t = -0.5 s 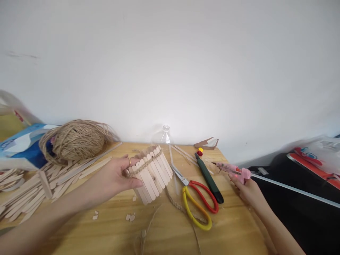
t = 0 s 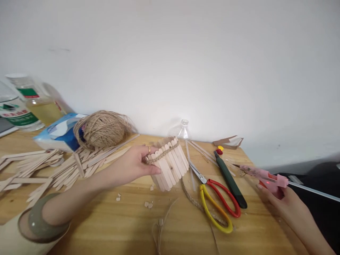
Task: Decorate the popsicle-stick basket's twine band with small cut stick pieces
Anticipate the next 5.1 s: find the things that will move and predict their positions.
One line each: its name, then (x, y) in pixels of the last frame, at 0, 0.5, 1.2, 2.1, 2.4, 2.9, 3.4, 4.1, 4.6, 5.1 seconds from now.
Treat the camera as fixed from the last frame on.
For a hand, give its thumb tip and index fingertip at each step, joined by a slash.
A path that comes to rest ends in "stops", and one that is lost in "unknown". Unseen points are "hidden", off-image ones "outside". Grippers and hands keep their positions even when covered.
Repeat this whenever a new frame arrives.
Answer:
popsicle-stick basket with twine band: (168, 164) (160, 157) (152, 157) (155, 161) (155, 162) (156, 166) (157, 169) (158, 176) (158, 177) (163, 174)
small cut stick piece: (161, 222) (161, 222) hidden (178, 194) (175, 189) (171, 179) (167, 169) (157, 174) stops
left hand: (164, 170)/(166, 165) (156, 164)/(159, 159) (145, 164)/(151, 156) (150, 168)/(151, 164) (150, 169)/(151, 164) (152, 173)/(154, 167) (153, 178)/(156, 173) (156, 190)/(157, 182) (157, 190)/(158, 182) (158, 191)/(161, 183)

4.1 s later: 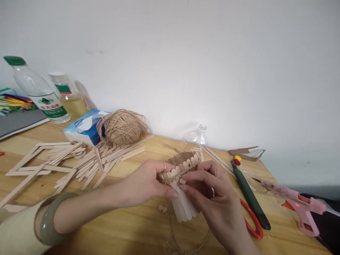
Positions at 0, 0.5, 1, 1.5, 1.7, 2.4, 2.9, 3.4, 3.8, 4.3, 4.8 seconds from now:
popsicle-stick basket with twine band: (182, 183) (182, 184) (188, 181) (189, 180) (189, 179) (189, 181) (189, 183) (190, 185) (173, 157) (165, 152) (166, 152)
small cut stick piece: (182, 181) (182, 182) (183, 183) (184, 183) (184, 183) (185, 182) (185, 184) (186, 186) (167, 151) hidden hidden
small cut stick piece: (166, 192) (166, 192) (166, 192) (166, 192) (166, 192) (166, 192) (166, 192) (166, 192) (166, 192) (165, 191) (173, 181)
left hand: (181, 197)/(180, 189) (182, 198)/(182, 190) (184, 199)/(186, 191) (184, 200)/(187, 193) (184, 201)/(187, 195) (189, 203)/(189, 199) (188, 206)/(188, 200) (186, 206)/(183, 199) (170, 155)/(167, 156) (162, 150)/(161, 149) (161, 162)/(161, 162)
right hand: (184, 182)/(181, 182) (185, 182)/(184, 181) (185, 194)/(184, 189) (187, 195)/(185, 186) (192, 194)/(187, 186) (205, 200)/(193, 192) (198, 200)/(189, 190) (199, 198)/(187, 192) (207, 178)/(199, 171) (170, 192)/(164, 194) (172, 182)/(174, 184)

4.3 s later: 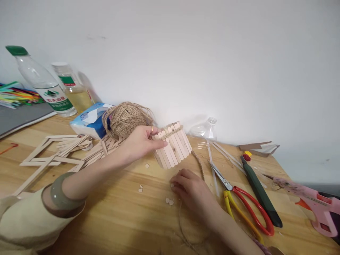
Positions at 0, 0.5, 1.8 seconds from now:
popsicle-stick basket with twine band: (173, 145) (173, 146) (176, 151)
small cut stick piece: (172, 185) (181, 176) (195, 190)
left hand: (169, 144)/(168, 142) (169, 156)/(168, 156) (197, 192)/(194, 186)
right hand: (177, 186)/(170, 187) (180, 177)/(181, 178) unknown

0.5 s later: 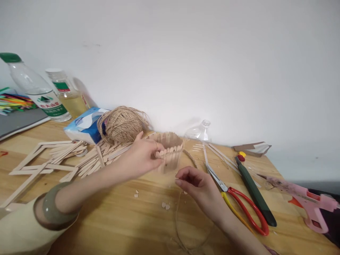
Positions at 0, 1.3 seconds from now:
small cut stick piece: (176, 178) (190, 192)
left hand: (164, 159)/(163, 159) (192, 195)/(189, 188)

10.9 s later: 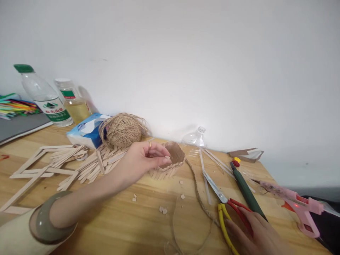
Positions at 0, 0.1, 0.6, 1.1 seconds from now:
red and yellow handled scissors: hidden (229, 210) (240, 215) (240, 215)
small cut stick piece: (168, 159) (169, 160) (195, 203) hidden
left hand: (172, 161)/(171, 159) (172, 161)/(171, 159) (192, 199)/(194, 207) (182, 192)/(190, 195)

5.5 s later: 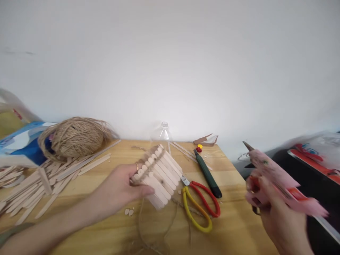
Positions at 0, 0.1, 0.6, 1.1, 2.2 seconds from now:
popsicle-stick basket with twine band: (158, 177) (152, 170) (150, 167) (147, 166) (140, 168)
pink hot glue gun: (279, 184) (267, 174) (230, 168) (230, 168) (226, 166)
left hand: (155, 190)/(152, 188) (150, 178)/(147, 179) (149, 174)/(146, 175) (146, 174)/(140, 176) (136, 177)/(135, 176)
right hand: (253, 175)/(251, 173) (248, 169)/(248, 167) (221, 169)/(219, 169) (233, 181)/(237, 179) (184, 188)/(181, 195)

